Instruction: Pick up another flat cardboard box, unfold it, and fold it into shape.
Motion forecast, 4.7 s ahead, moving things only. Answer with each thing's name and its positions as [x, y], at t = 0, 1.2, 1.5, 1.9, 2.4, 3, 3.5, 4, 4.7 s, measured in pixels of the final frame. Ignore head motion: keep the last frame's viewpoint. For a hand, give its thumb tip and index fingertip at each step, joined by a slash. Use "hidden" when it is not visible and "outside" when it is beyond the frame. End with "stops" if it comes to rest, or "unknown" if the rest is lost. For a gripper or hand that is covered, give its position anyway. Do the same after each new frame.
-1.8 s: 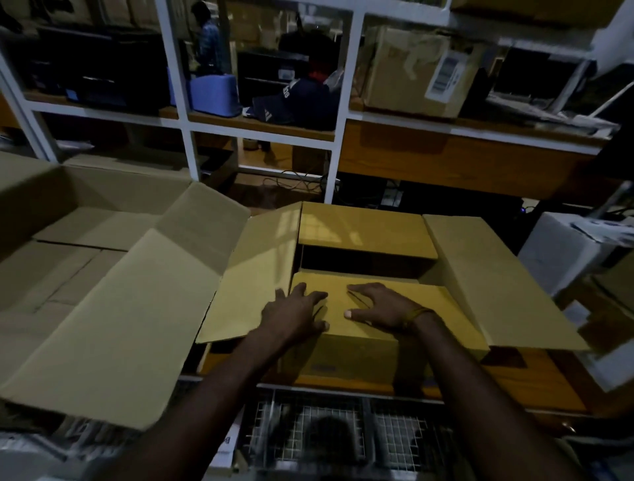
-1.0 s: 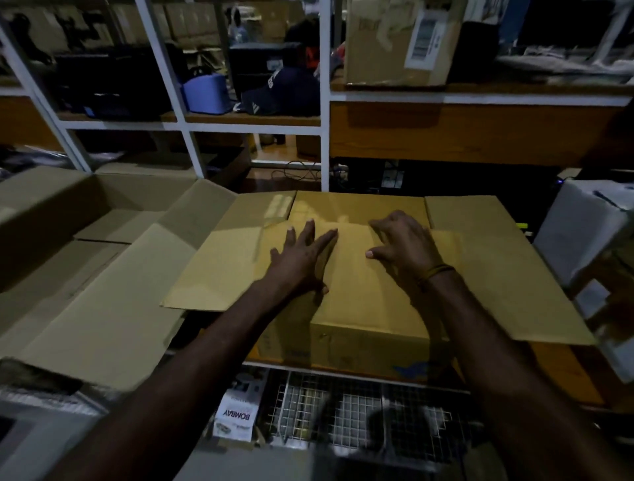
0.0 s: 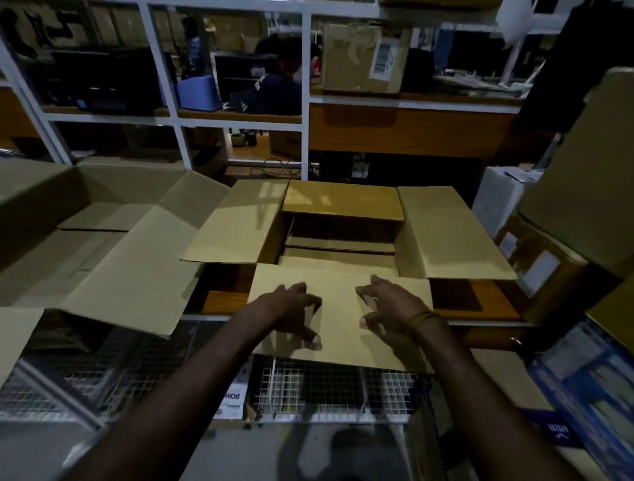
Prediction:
wide tan cardboard box: [342, 256] [352, 247] [350, 246] [346, 257] [345, 240] [344, 242] [343, 256] [341, 260] [346, 263]
left hand: [315, 343]/[320, 295] [339, 277]/[328, 280] [337, 280]/[326, 269] [336, 245]/[328, 218] [332, 197]/[336, 163] [314, 205]/[320, 176] [326, 206]/[328, 190] [320, 212]/[322, 190] [308, 269]/[292, 251]
right hand: [363, 321]/[358, 286] [357, 280]/[362, 292] [357, 272]/[357, 269] [354, 242]/[359, 219] [363, 198]/[365, 170] [375, 202]/[374, 175] [371, 209]/[372, 200] [376, 221]/[376, 194] [391, 274]/[406, 251]

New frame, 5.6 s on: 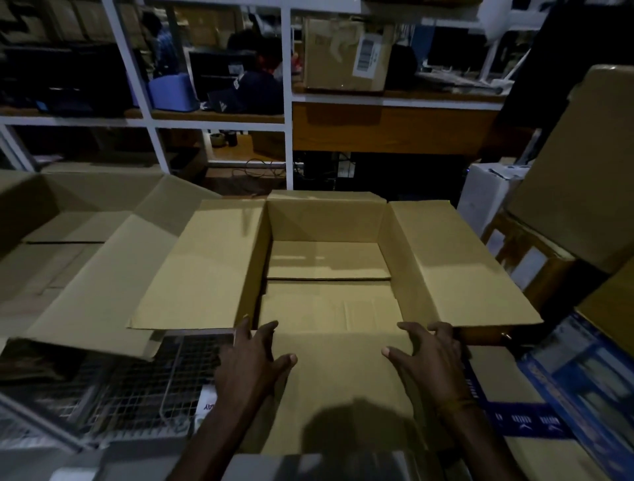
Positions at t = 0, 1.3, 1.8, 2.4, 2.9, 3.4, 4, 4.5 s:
wide tan cardboard box: [330, 288] [246, 261] outside outside outside outside outside outside
left hand: [294, 353]/[273, 319] [176, 306]/[162, 276] outside outside outside outside outside outside
right hand: [385, 348]/[399, 323] [313, 359]/[341, 333] [125, 385]/[137, 355] outside outside outside outside outside

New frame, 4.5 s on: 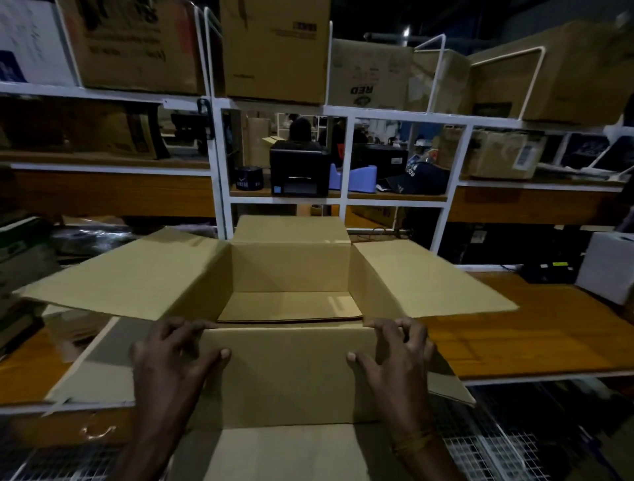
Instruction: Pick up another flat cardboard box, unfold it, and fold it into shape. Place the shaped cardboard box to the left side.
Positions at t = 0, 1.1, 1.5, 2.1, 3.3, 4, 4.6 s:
wide tan cardboard box: [290, 317] [290, 301] [294, 305] [295, 324] [394, 331] hidden hidden
left hand: [224, 350]/[214, 326] [241, 308]/[231, 289] [241, 315]/[236, 306] [280, 379]/[268, 349] outside/[629, 426] outside outside
right hand: [351, 353]/[366, 322] [349, 305]/[356, 288] [349, 320]/[353, 306] [329, 382]/[325, 354] outside outside outside

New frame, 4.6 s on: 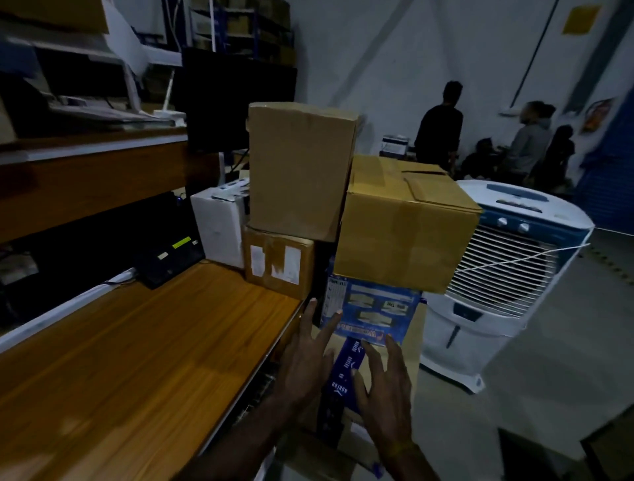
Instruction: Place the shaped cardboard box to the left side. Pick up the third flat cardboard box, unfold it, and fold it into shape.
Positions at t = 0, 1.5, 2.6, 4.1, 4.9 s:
yellow-brown taped cardboard box: [406, 223] [413, 227] [383, 308] [49, 423] [27, 349]
left hand: [333, 345]/[336, 305] [354, 282]/[360, 249] [328, 397]/[313, 371] outside outside
right hand: [355, 371]/[362, 341] [418, 303]/[443, 269] [440, 390]/[475, 363] [158, 453]/[208, 354] [73, 310]/[91, 259]

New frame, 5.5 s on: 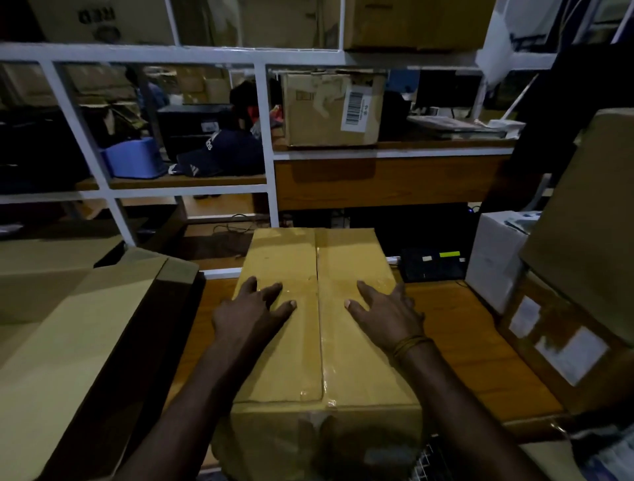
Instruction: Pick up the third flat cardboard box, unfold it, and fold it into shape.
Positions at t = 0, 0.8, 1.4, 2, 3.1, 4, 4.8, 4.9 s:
yellow-brown taped cardboard box: [319, 342] [319, 362] [315, 380] [306, 387] [359, 369] [350, 368] stops
left hand: [294, 300]/[277, 279] [292, 315]/[280, 296] [324, 422]/[322, 376] [323, 405]/[342, 370] [443, 355]/[467, 347] [423, 400]/[435, 375] [279, 439]/[274, 400] [260, 435]/[255, 393]
right hand: [349, 298]/[363, 276] [342, 433]/[342, 343] [329, 426]/[325, 382] [340, 425]/[330, 397] [458, 401]/[478, 355] [425, 387]/[422, 358] [292, 406]/[299, 330] [271, 404]/[276, 323]

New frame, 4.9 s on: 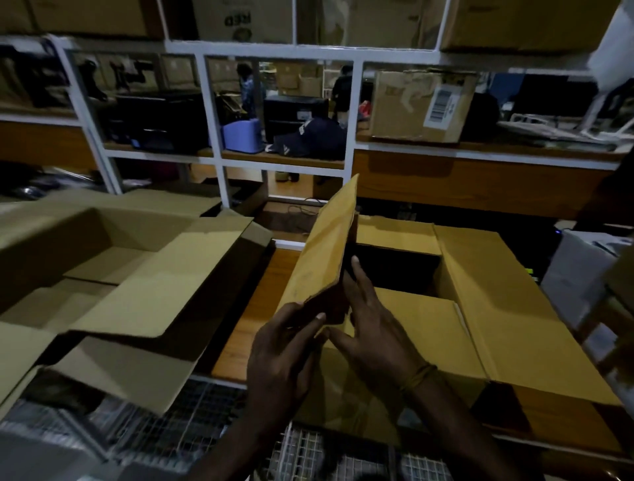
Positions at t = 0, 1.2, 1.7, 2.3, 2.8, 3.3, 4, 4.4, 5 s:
yellow-brown taped cardboard box: [391, 315] [355, 310] [339, 300] [337, 332] [364, 342] [360, 369] [360, 328] [366, 317] [369, 288]
left hand: [312, 340]/[313, 311] [287, 314]/[290, 281] [308, 250]/[318, 223] [304, 410]/[331, 373] [319, 380]/[327, 351] [287, 456]/[308, 420] [353, 325]/[360, 286] [365, 278]/[370, 235] [349, 238]/[353, 204]
right hand: [322, 327]/[339, 262] [325, 298]/[342, 268] [338, 278]/[347, 241] [372, 391]/[376, 375] [402, 396]/[398, 362] outside/[373, 448] [375, 326]/[389, 286] [389, 282]/[400, 238] [410, 253]/[417, 218]

